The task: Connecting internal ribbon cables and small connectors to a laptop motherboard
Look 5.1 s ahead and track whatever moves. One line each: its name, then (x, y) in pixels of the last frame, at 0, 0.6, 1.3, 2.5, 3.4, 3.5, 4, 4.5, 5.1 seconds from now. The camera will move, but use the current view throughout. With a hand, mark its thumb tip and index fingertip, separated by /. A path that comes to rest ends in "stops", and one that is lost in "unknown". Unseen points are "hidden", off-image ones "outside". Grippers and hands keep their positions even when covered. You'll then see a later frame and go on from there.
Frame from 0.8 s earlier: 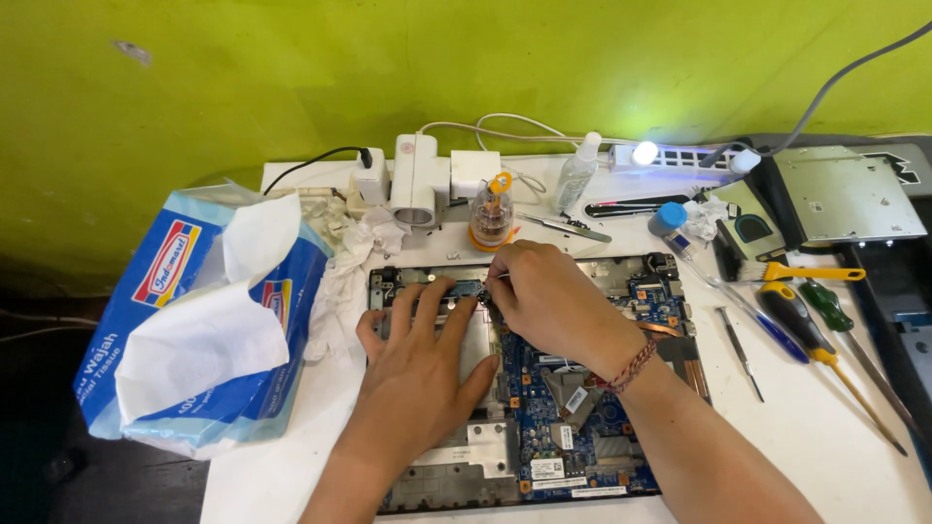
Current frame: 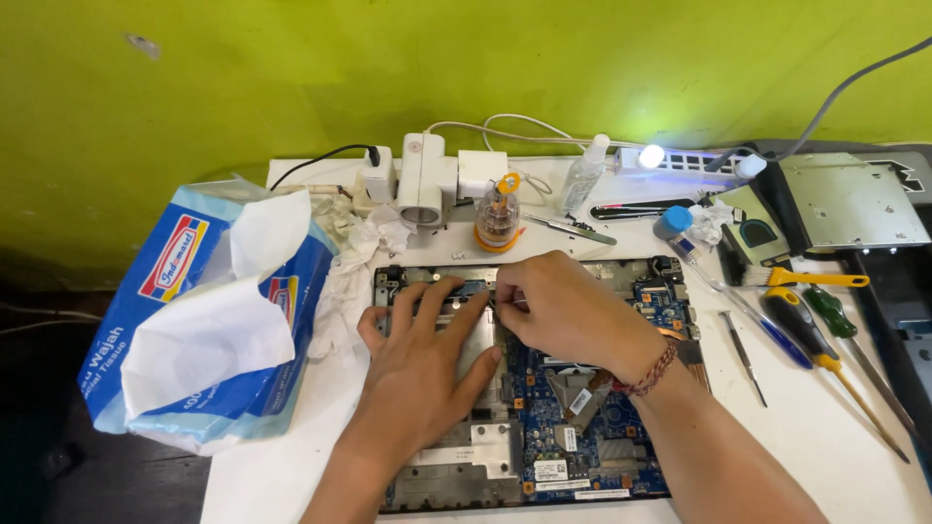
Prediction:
left hand: (493, 350)/(483, 297) (489, 353)/(486, 311) (488, 350)/(483, 299) (489, 355)/(483, 317) (493, 357)/(492, 308) (493, 356)/(491, 309) (492, 355)/(484, 302) stops
right hand: (505, 306)/(505, 316) (500, 314)/(502, 326) (500, 312)/(502, 316) (503, 298)/(512, 304) (517, 300)/(522, 310) (517, 299)/(522, 313) (515, 300)/(523, 309) (511, 301)/(519, 307) (525, 297)/(532, 311)

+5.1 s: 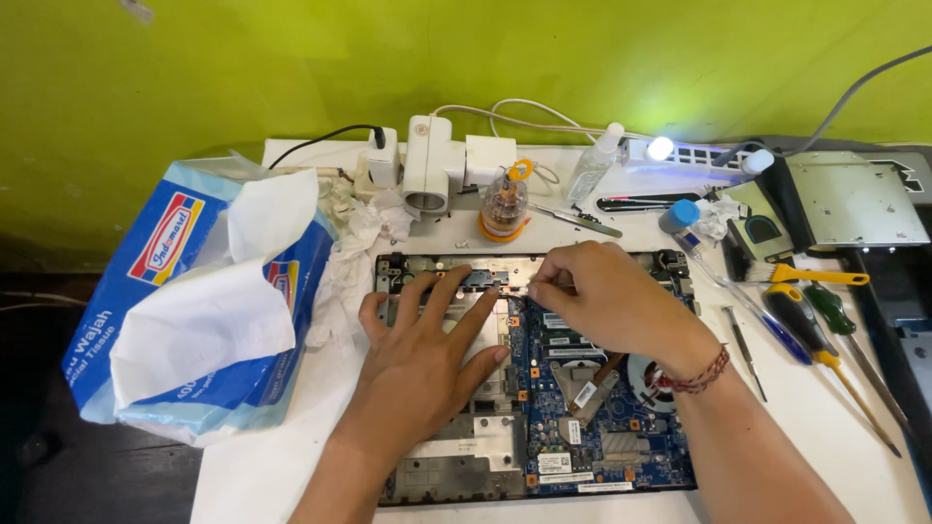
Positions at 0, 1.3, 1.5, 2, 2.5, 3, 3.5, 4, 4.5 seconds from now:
thin black and white internal cable: (514, 297) (533, 301) (534, 311) (534, 328) stops
left hand: (502, 349)/(493, 293) (509, 351)/(505, 290) (518, 357)/(513, 291) (525, 361)/(524, 301) (530, 364)/(532, 320) (536, 372)/(531, 313) (533, 371)/(530, 334) (540, 372)/(529, 314) (532, 368)/(529, 316)
right hand: (532, 287)/(538, 301) (561, 302)/(570, 308) (559, 326)/(572, 330) (544, 369)/(550, 367) (540, 378)/(541, 367) (546, 383)/(552, 389) (539, 382)/(550, 395) (538, 386)/(552, 386) (531, 399)/(554, 401)

